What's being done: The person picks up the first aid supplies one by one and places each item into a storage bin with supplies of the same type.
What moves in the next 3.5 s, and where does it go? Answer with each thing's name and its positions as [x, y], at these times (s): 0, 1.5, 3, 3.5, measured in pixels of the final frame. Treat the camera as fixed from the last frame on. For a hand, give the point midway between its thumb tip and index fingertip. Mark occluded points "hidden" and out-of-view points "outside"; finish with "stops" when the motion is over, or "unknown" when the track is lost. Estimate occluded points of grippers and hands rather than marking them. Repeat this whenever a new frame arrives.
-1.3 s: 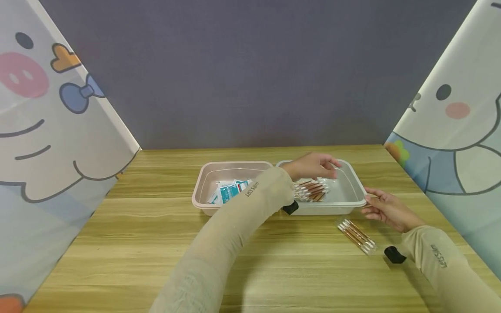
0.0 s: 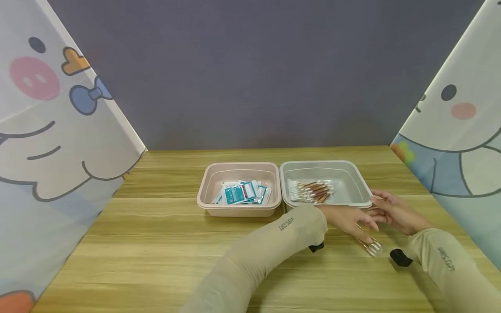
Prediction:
clear packet of brown cotton swabs: [366, 239] [363, 246] [363, 205] [337, 163]
left hand: [381, 240] [353, 248] [351, 213] [331, 175]

